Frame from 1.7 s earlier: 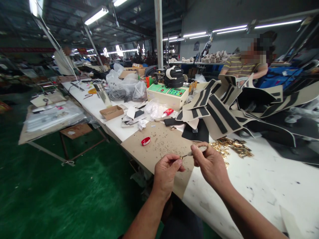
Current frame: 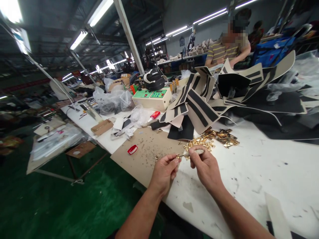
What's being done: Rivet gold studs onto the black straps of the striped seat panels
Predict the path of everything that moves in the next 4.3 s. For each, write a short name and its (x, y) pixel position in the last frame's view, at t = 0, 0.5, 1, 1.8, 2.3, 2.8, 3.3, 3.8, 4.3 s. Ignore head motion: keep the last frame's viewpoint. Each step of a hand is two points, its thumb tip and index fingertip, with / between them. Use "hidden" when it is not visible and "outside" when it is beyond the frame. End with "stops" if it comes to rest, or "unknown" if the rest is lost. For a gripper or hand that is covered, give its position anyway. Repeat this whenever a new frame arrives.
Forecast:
white-handled awl: (192, 153) (193, 153) (198, 150) (206, 147) (193, 153) (192, 153) (192, 156) (191, 156) (203, 150)
small gold metal fitting: (178, 156) (178, 157) (174, 153) (167, 153) (163, 153) (163, 153) (163, 153) (163, 153) hidden
small gold metal fitting: hidden hidden hidden hidden (183, 160) (184, 159) (178, 159) (178, 160) (163, 154)
left hand: (181, 159)/(178, 157) (181, 159)/(179, 157) (173, 156)/(174, 155) (184, 156)/(185, 159) (185, 162)/(184, 162) (185, 161)/(182, 160) (181, 162)/(178, 157) (181, 162)/(179, 157) (164, 158)/(167, 153)
right hand: (190, 149)/(189, 154) (190, 149)/(190, 154) (196, 145)/(195, 152) (202, 141)/(201, 148) (192, 149)/(191, 151) (192, 150)/(191, 150) (190, 152)/(189, 156) (188, 151)/(188, 156) (199, 144)/(198, 149)

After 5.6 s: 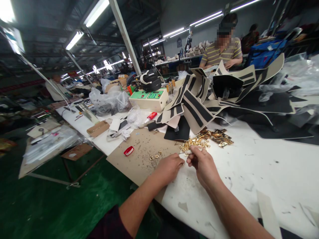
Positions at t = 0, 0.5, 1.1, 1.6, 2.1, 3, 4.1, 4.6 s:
white-handled awl: (190, 152) (188, 152) (186, 153) (186, 154) (192, 155) (198, 147) (188, 153) (189, 153)
small gold metal fitting: hidden (178, 157) (178, 157) (177, 157) (163, 155) (162, 161) hidden hidden
left hand: (182, 165)/(185, 168) (179, 160)/(179, 159) (180, 159)/(180, 158) (180, 158)/(179, 157) (162, 156)/(164, 155) (192, 161)/(191, 161) (182, 158)/(173, 147) (180, 156)/(172, 147)
right hand: (189, 145)/(191, 150) (190, 145)/(189, 149) (187, 148)/(188, 151) (188, 148)/(188, 151) (193, 144)/(193, 149) (200, 141)/(199, 144) (189, 147)/(189, 150) (190, 146)/(190, 150)

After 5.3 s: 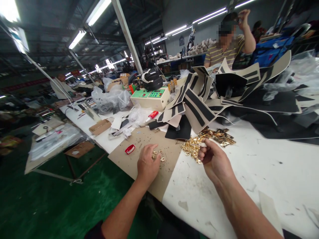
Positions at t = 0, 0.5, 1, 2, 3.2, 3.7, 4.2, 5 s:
white-handled awl: (202, 145) (198, 145) (199, 148) (195, 151) (200, 147) (203, 145) (203, 146) (197, 149)
left hand: (158, 154)/(159, 146) (190, 153)/(190, 153) (179, 158)/(181, 157) (181, 159)/(184, 158) (183, 159)/(183, 155) (193, 157)/(194, 155) (193, 156)/(193, 157) (190, 156)/(186, 153)
right hand: (205, 138)/(204, 142) (201, 139)/(200, 143) (194, 143)/(194, 151) (192, 144)/(192, 152) (201, 139)/(202, 146) (205, 137)/(205, 143) (205, 137)/(205, 143) (199, 139)/(198, 146)

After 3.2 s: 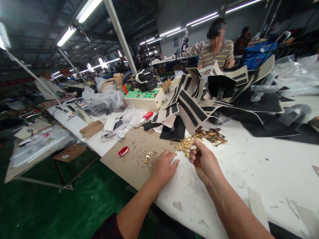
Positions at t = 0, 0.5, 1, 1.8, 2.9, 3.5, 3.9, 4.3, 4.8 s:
white-handled awl: (193, 147) (196, 145) (196, 146) (190, 149) (187, 151) (188, 150) (188, 150) (188, 150) (194, 147)
small gold metal fitting: hidden hidden hidden (181, 155) (179, 154) (178, 154) (178, 154) (178, 155) (156, 155)
left hand: (177, 160)/(177, 156) (187, 157)/(188, 155) (187, 157)/(187, 158) (184, 157)/(180, 154) (181, 157)/(177, 154) (181, 157)/(176, 155) (181, 157)/(176, 155) (180, 157)/(176, 155) (157, 156)/(157, 153)
right hand: (194, 139)/(195, 146) (197, 138)/(197, 143) (197, 138)/(197, 144) (191, 140)/(191, 147) (187, 143)/(187, 149) (190, 141)/(190, 148) (191, 141)/(190, 148) (190, 141)/(191, 149) (196, 139)/(196, 144)

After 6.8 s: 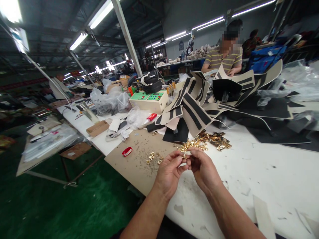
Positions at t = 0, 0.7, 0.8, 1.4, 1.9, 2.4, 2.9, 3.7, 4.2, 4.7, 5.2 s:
white-handled awl: (188, 153) (187, 152) (187, 152) (186, 152) (185, 152) (189, 154) (188, 154) (189, 154) (194, 151) (202, 148) (200, 144)
small gold metal fitting: (183, 155) (180, 156) (181, 155) (179, 156) (180, 156) (178, 155) (178, 155) (178, 155) (164, 154) hidden hidden
left hand: (183, 157)/(181, 153) (183, 159)/(177, 153) (183, 158)/(179, 153) (181, 158)/(175, 150) (181, 158)/(176, 151) (181, 159)/(174, 150) (181, 158)/(174, 150) (180, 158)/(173, 149) (164, 156)/(163, 148) (192, 162)/(193, 164) (190, 158)/(191, 160)
right hand: (191, 151)/(190, 150) (190, 149)/(187, 151) (189, 149)/(188, 151) (189, 148)/(187, 150) (189, 149)/(186, 151) (190, 149)/(190, 152) (189, 150)/(190, 152) (190, 149)/(191, 151) (195, 147)/(197, 150) (201, 143)/(203, 147) (200, 142)/(201, 146)

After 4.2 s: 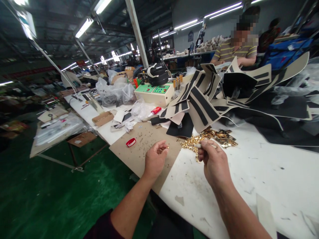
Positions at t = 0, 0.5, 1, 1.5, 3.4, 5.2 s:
white-handled awl: (199, 146) (208, 143) (205, 139) (195, 147) (131, 141) (133, 133)
small gold metal fitting: hidden hidden (194, 152) (177, 152) hidden hidden
left hand: (167, 149)/(166, 142) (195, 157)/(195, 159) (193, 152)/(194, 155) (177, 151)/(177, 155) unknown
right hand: (201, 142)/(202, 145) (208, 138)/(208, 142) (207, 137)/(206, 141) (190, 144)/(190, 147) (125, 143)/(132, 140) (136, 128)/(133, 134)

